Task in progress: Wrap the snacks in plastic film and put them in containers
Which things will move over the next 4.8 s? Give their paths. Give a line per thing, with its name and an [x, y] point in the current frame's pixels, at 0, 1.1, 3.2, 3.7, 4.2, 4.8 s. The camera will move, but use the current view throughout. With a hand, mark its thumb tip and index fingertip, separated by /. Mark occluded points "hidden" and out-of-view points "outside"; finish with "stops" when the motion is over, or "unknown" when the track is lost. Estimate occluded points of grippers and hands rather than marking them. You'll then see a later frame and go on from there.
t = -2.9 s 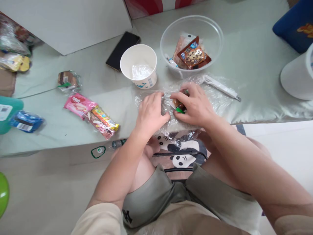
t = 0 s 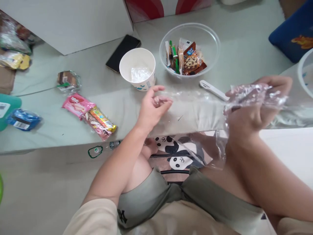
clear plastic film sheet: [205, 114] [183, 118] [186, 114] [174, 107] [174, 108] [176, 101]
left hand: [175, 102]/[163, 90] [154, 91]/[141, 65] [155, 115]/[162, 110] [142, 87]/[139, 89] [137, 91]/[135, 93] [129, 86]/[127, 85]
right hand: [260, 80]/[247, 88] [240, 74]/[233, 84] [230, 74]/[225, 79] unknown

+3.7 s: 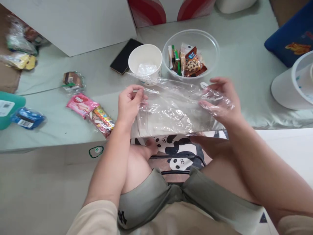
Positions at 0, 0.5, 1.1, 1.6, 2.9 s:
clear plastic film sheet: [176, 108] [176, 109] [178, 101] [163, 105] [172, 114]
left hand: [146, 87]/[143, 90] [141, 92]/[138, 94] [134, 86]/[132, 85] [156, 103]/[155, 106] [149, 102]/[144, 94]

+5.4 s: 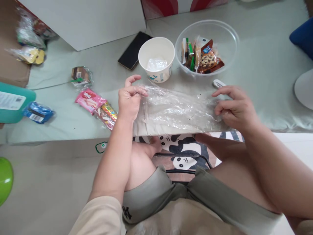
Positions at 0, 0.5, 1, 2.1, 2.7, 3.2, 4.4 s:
clear plastic film sheet: [179, 111] [180, 114] [179, 117] [175, 122] [181, 110] [185, 110] [185, 112]
right hand: [221, 108]/[216, 116] [214, 111]/[222, 123] [213, 117]/[216, 127] [183, 110]/[186, 112] [190, 97]/[199, 104] [209, 88]/[207, 98] [200, 112]/[196, 113]

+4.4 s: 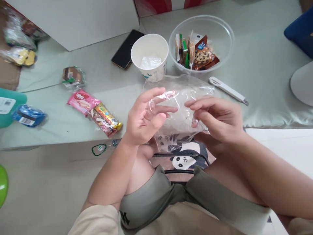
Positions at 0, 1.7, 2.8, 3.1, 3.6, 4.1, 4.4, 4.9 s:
clear plastic film sheet: [179, 111] [185, 104] [178, 107] [183, 133] [178, 97] [183, 106] stops
left hand: [169, 115]/[160, 94] [162, 105]/[133, 66] [150, 90]/[136, 71] [175, 112]/[176, 105] [170, 97]/[159, 96] [166, 95]/[162, 96] [152, 83]/[160, 84] [171, 107]/[165, 101]
right hand: [194, 111]/[190, 112] [209, 117]/[211, 79] [191, 98]/[197, 102] [187, 122]/[191, 121] [196, 93]/[184, 96] [193, 96]/[194, 95] [195, 103]/[192, 107] [185, 113]/[187, 96]

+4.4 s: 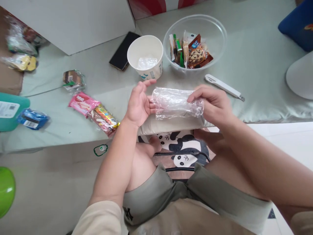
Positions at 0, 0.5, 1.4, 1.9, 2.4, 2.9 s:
clear plastic film sheet: [177, 103] [177, 105] [181, 119] [178, 102] [178, 101] [178, 95]
left hand: [148, 82]/[157, 83] [168, 106]/[162, 100] [172, 114]/[166, 94] [175, 99]/[171, 103] [174, 103]/[167, 82] [171, 107]/[174, 91]
right hand: [190, 101]/[188, 105] [182, 111]/[183, 94] [180, 112]/[177, 105] [178, 104]/[182, 106] [181, 96]/[189, 74] [178, 109]/[181, 76]

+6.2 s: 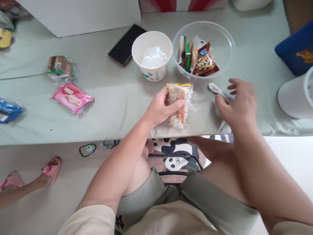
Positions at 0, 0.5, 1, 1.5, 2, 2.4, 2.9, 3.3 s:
film-wrapped yellow snack packets: [179, 104] [182, 105] [181, 105] [173, 98] [155, 89] [174, 104] [177, 111] [177, 108]
white utility knife: [221, 95] [266, 98] [225, 121] [197, 126] [222, 136] [250, 94] [228, 89] [228, 89]
left hand: [186, 101]/[178, 96] [186, 101]/[179, 96] [188, 101]/[180, 94] [176, 90]/[170, 86] [154, 84]/[147, 82] [174, 108]/[168, 95] [166, 100]/[165, 104] [165, 101]/[162, 103]
right hand: [216, 99]/[220, 86] [267, 97]/[259, 90] [216, 111]/[215, 116] [185, 125]/[188, 126] [196, 128]/[199, 121] [233, 91]/[237, 89] [190, 121]/[189, 107] [186, 117]/[185, 118]

